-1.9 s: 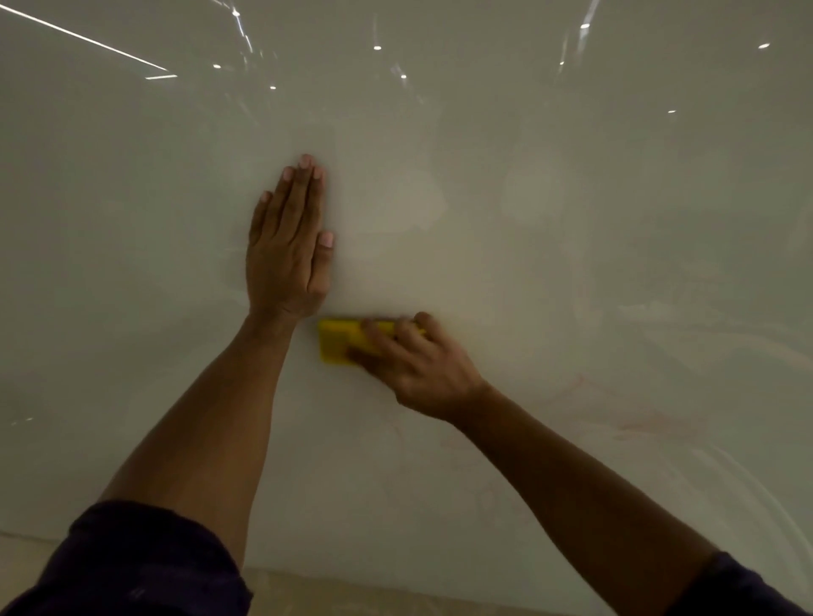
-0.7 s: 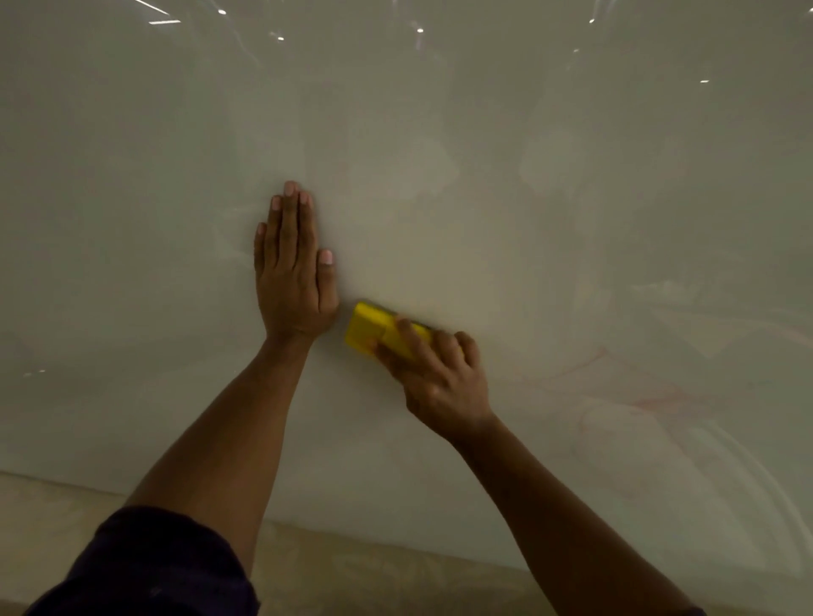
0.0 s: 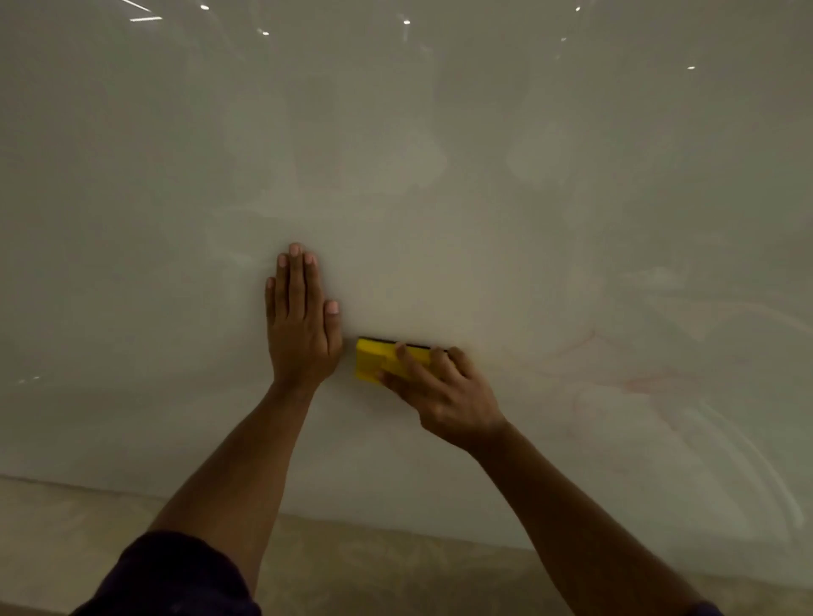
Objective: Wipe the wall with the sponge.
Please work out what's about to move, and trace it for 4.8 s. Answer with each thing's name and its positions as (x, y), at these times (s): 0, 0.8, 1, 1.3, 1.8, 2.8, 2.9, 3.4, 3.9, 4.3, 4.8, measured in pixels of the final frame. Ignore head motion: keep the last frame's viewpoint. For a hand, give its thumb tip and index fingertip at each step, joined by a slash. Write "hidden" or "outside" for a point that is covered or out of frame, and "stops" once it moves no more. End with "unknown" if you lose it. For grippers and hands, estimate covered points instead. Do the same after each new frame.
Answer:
yellow sponge: (399, 363) (501, 333) (557, 330) (598, 322) (608, 350) (697, 375) (729, 379) (778, 392) (745, 383) (786, 403) (700, 401)
left hand: (321, 297)/(295, 255) (421, 291)/(434, 244) (457, 286)/(470, 237) (494, 281)/(514, 231) (543, 288)/(573, 242) (618, 316)/(652, 273) (624, 316)/(660, 275) (627, 319)/(666, 275) (629, 319)/(665, 277) (625, 314)/(665, 274) (623, 316)/(663, 277)
right hand: (422, 372)/(386, 358) (502, 355)/(497, 331) (546, 348)/(546, 326) (599, 343)/(607, 316) (602, 378)/(598, 352) (685, 401)/(702, 375) (726, 407)/(762, 381) (732, 406)/(781, 384) (726, 402)/(776, 380) (725, 412)/(785, 396) (684, 426)/(711, 394)

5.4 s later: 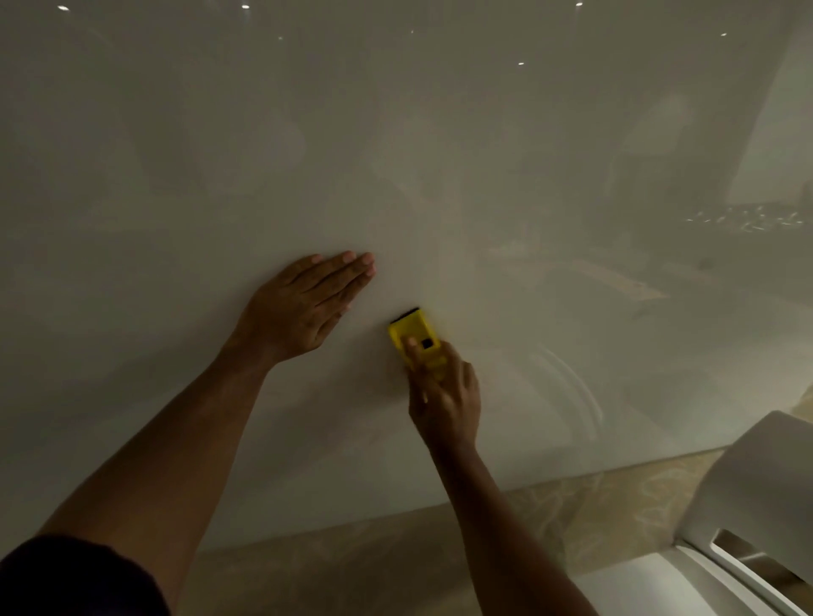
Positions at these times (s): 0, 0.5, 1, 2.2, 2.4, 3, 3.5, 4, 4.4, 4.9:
yellow sponge: (419, 343) (424, 331) (400, 350) (262, 354) (236, 388) (254, 393) (272, 416) (362, 398) (398, 404) (409, 405)
left hand: (342, 296)/(365, 259) (341, 296)/(364, 260) (339, 293)/(361, 259) (175, 323)/(155, 278) (157, 333)/(129, 289) (145, 347)/(118, 305) (178, 360)/(143, 322) (227, 373)/(215, 332) (253, 379)/(254, 339) (302, 365)/(311, 326)
right hand: (419, 369)/(419, 337) (403, 368)/(402, 336) (400, 373)/(398, 344) (289, 368)/(247, 347) (244, 401)/(214, 398) (271, 412)/(230, 398) (291, 430)/(269, 417) (366, 411)/(360, 392) (391, 418)/(403, 391) (406, 420)/(419, 392)

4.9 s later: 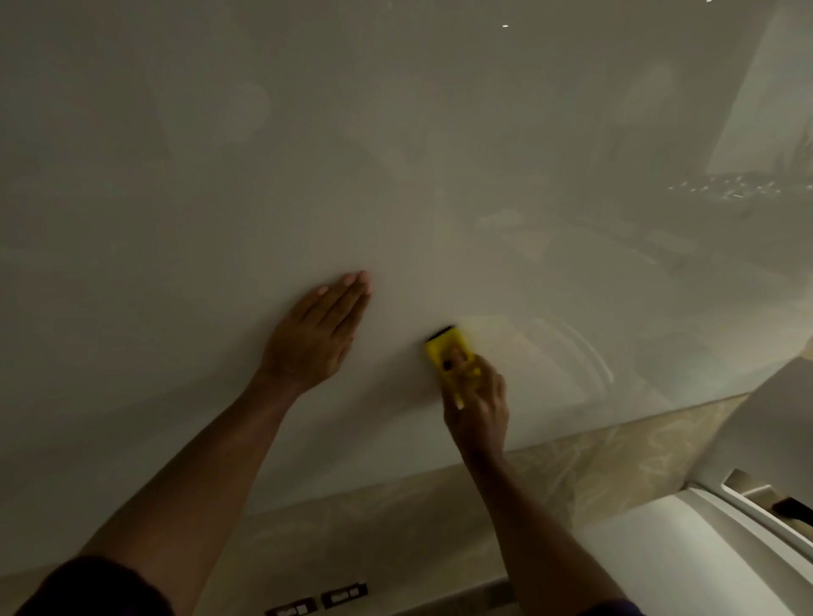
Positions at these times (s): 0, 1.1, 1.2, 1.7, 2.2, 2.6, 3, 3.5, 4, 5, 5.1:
yellow sponge: (455, 361) (498, 357) (506, 356) (568, 345) (487, 378) (427, 393) (445, 398) (446, 417) (407, 397) (263, 436) (268, 469)
left hand: (353, 319)/(364, 277) (447, 315)/(464, 279) (447, 315)/(463, 279) (449, 319)/(465, 281) (439, 322)/(458, 286) (404, 331)/(422, 297) (368, 329)/(384, 294) (318, 324)/(336, 288) (276, 331)/(290, 294) (242, 358)/(237, 317) (239, 368)/(237, 329)
right hand: (450, 377)/(467, 347) (488, 377)/(506, 345) (510, 372)/(529, 339) (544, 357)/(584, 342) (455, 403)/(487, 375) (396, 418)/(428, 382) (414, 405)/(461, 385) (433, 420)/(481, 412) (385, 422)/(405, 384) (260, 461)/(251, 458) (261, 490)/(269, 484)

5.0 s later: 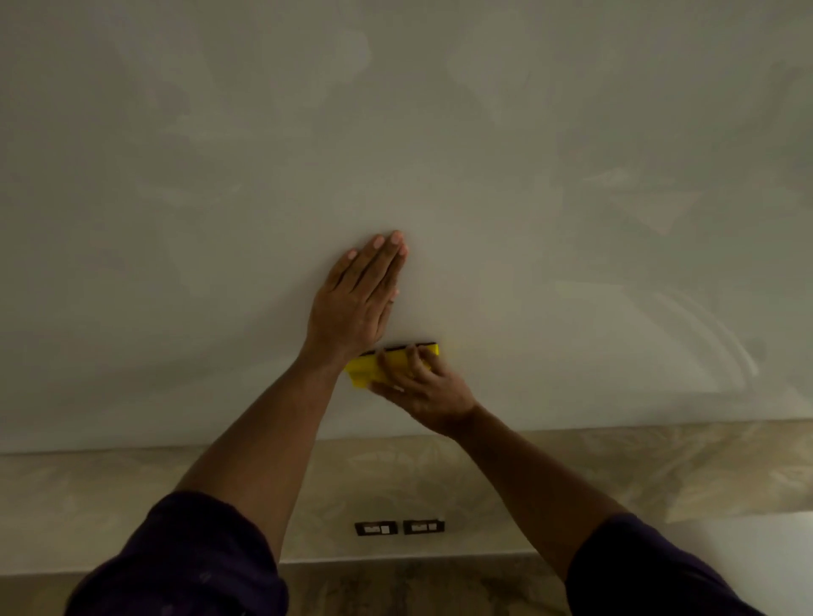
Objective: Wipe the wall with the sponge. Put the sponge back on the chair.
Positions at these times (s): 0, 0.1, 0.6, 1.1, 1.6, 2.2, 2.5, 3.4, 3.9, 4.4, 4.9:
yellow sponge: (393, 365) (392, 397) (413, 366) (462, 313) (423, 309) (445, 386) (650, 369) (571, 370) (678, 394) (683, 488) outside
left hand: (388, 285)/(393, 242) (383, 294)/(390, 253) (376, 314)/(384, 276) (367, 252)/(380, 208) (335, 246)/(317, 192) (397, 280)/(384, 234) (404, 280)/(391, 233) (451, 316)/(461, 279) (488, 353)/(508, 309) (648, 491)/(684, 450) (808, 566)/outside
right hand: (392, 386)/(379, 383) (386, 413)/(390, 410) (410, 378)/(389, 371) (463, 343)/(435, 315) (450, 320)/(413, 301) (465, 399)/(439, 391) (627, 389)/(651, 361) (602, 387)/(569, 369) (687, 423)/(680, 388) (687, 543)/(720, 479) outside

